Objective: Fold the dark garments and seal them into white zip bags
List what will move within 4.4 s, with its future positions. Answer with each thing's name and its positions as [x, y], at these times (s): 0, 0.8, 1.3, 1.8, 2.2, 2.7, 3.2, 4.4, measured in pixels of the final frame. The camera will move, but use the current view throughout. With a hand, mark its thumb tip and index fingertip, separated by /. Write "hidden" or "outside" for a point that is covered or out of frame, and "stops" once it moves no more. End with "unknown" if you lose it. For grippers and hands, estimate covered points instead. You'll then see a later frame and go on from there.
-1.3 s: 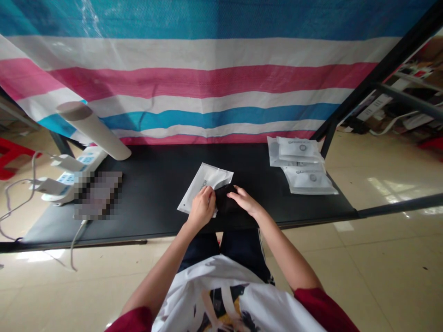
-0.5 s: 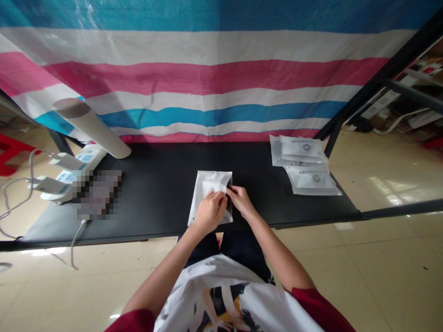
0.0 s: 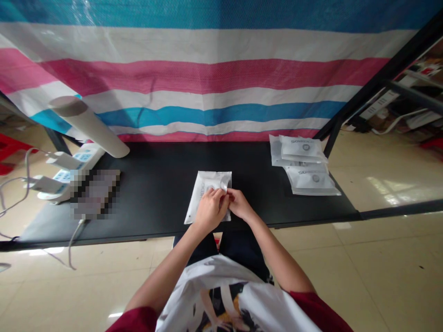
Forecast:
white zip bag with logo: [210, 196] [210, 192] [209, 198] [212, 208] [211, 201] [164, 162] [145, 158] [145, 158]
white zip bag with logo: [313, 181] [313, 181] [313, 181] [313, 181] [313, 181] [313, 181] [313, 181] [218, 211]
left hand: [228, 197]/[226, 202] [227, 214]/[225, 217] [224, 218]/[229, 220] [227, 233]/[232, 236] [224, 228]/[229, 229] [180, 184]/[181, 181] [174, 180]/[165, 172] [224, 174]/[225, 168]
right hand: [221, 198]/[222, 199] [226, 210]/[232, 212] [227, 205]/[237, 207] [225, 179]/[230, 182] [226, 177]/[228, 179] [244, 195]/[244, 196] [296, 200]/[295, 200] [236, 217]/[239, 226]

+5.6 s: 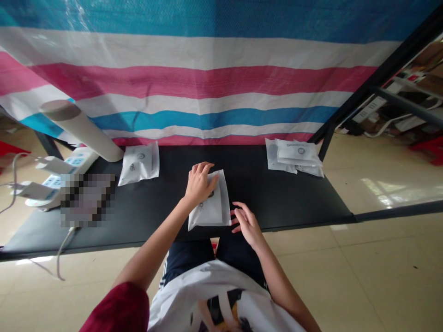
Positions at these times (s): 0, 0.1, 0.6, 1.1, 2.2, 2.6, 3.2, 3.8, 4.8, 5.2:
white zip bag with logo: [210, 199] [211, 199] [212, 202] [213, 203] [214, 208] stops
dark garment: hidden hidden hidden [236, 194] [230, 188] [217, 193] [218, 196] [218, 182] [204, 193] [207, 190]
left hand: [218, 177]/[214, 167] [217, 187]/[211, 171] [218, 199]/[209, 179] [222, 201]/[217, 184] [227, 214]/[224, 185] [218, 204]/[200, 176] [190, 199]/[192, 186] [188, 194]/[190, 192] [169, 208]/[164, 206] [191, 208]/[175, 186]
right hand: [233, 210]/[230, 205] [231, 205]/[226, 204] [219, 199]/[223, 199] [244, 189]/[244, 193] [230, 198]/[237, 186] [226, 200]/[232, 190] [240, 203]/[244, 190] [248, 188]/[248, 182] [239, 200]/[238, 192] [231, 215]/[238, 186]

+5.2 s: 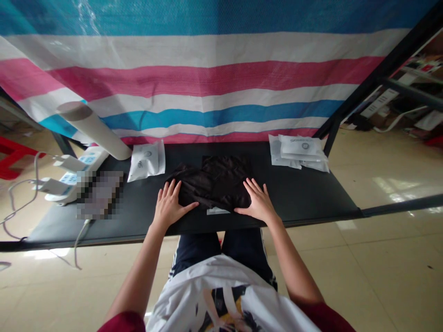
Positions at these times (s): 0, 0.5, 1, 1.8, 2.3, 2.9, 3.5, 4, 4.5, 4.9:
left hand: [196, 203]/[181, 182] [186, 186]/[180, 186] [221, 202]/[219, 205] [193, 200]/[176, 181] [192, 198]/[174, 182] stops
right hand: [235, 210]/[242, 182] [235, 210]/[242, 183] [236, 203]/[243, 182] [236, 203]/[242, 182] [241, 197]/[245, 183] [277, 191]/[283, 181] [336, 183]/[346, 192] stops

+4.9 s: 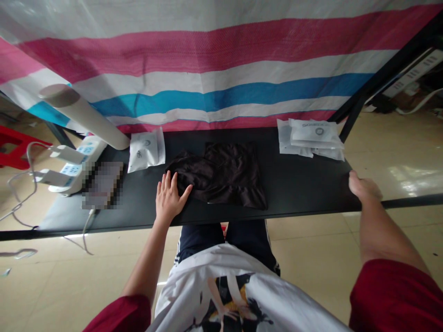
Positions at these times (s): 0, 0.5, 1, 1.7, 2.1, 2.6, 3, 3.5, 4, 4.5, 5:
dark garment: [219, 173] [218, 173] [232, 174] [229, 179] [229, 177] [231, 174] [227, 174] [230, 182] [230, 184] [226, 183] [227, 199]
left hand: [190, 187]/[176, 173] [183, 180]/[177, 172] [231, 186]/[226, 160] [201, 203]/[211, 192] [199, 184]/[200, 187] [205, 173]/[198, 169] [206, 178]/[205, 174] [204, 186]/[208, 184] [207, 197]/[209, 195] [206, 187]/[199, 179] [233, 238]/[230, 221]
right hand: [351, 173]/[358, 184] [351, 173]/[359, 184] [353, 175]/[359, 179] [259, 212]/[250, 195] [265, 188]/[259, 188] [252, 176]/[258, 166] [249, 175]/[250, 165] [259, 176]/[255, 177] [260, 174]/[255, 181] [256, 176]/[257, 171] [227, 161]/[225, 154]

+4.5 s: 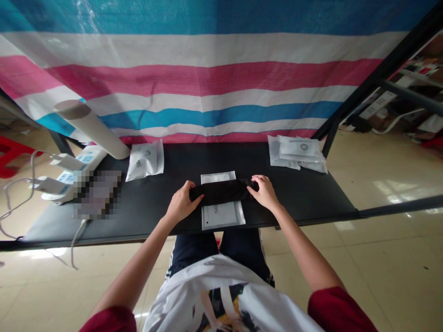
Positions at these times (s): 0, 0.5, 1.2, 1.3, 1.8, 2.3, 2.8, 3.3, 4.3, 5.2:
white zip bag with logo: [221, 206] [221, 206] [221, 206] [221, 206] [221, 206] [217, 200] [223, 210] [206, 205] [207, 196] [215, 196]
dark garment: [221, 192] [221, 205] [222, 196] [221, 195] [217, 190] [217, 186] [220, 202] [236, 180] [234, 195] hidden
left hand: [202, 196]/[195, 188] [227, 244]/[224, 228] [221, 210]/[217, 199] [220, 202]/[215, 193] [212, 193]/[208, 188] [208, 198]/[202, 192] [235, 224]/[230, 226] [225, 208]/[215, 211] [218, 199]/[219, 204] [227, 196]/[225, 204]
right hand: [249, 186]/[250, 181] [222, 172]/[220, 165] [230, 172]/[229, 168] [233, 181]/[231, 179] [221, 208]/[214, 200] [217, 183]/[217, 178] [220, 205]/[221, 197] [238, 183]/[236, 176] [241, 193]/[236, 194] [222, 191]/[226, 200]

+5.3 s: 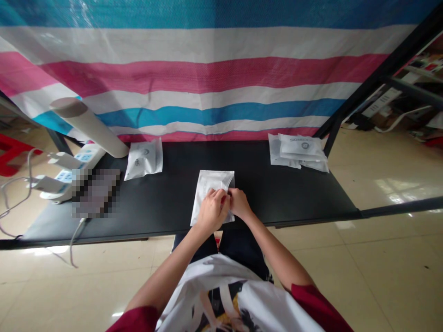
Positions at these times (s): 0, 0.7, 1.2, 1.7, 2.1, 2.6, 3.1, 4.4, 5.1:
white zip bag with logo: [213, 196] [213, 193] [208, 198] [214, 200] [186, 160] [172, 156] stops
white zip bag with logo: [301, 147] [301, 147] [301, 147] [301, 147] [301, 147] [302, 147] [278, 165] [214, 195] [216, 196]
left hand: [227, 196]/[227, 203] [231, 209]/[231, 212] [229, 212]/[231, 215] [231, 225]/[232, 228] [197, 189]/[196, 179] [193, 181]/[186, 170] [189, 180]/[184, 170] [220, 165]/[220, 166] [216, 188]/[211, 173]
right hand: [221, 195]/[224, 201] [231, 201]/[239, 202] [226, 199]/[235, 196] [227, 174]/[233, 175] [253, 181]/[253, 182] [306, 160]/[303, 162] [290, 167]/[287, 165] [234, 216]/[231, 221] [225, 194]/[225, 190]

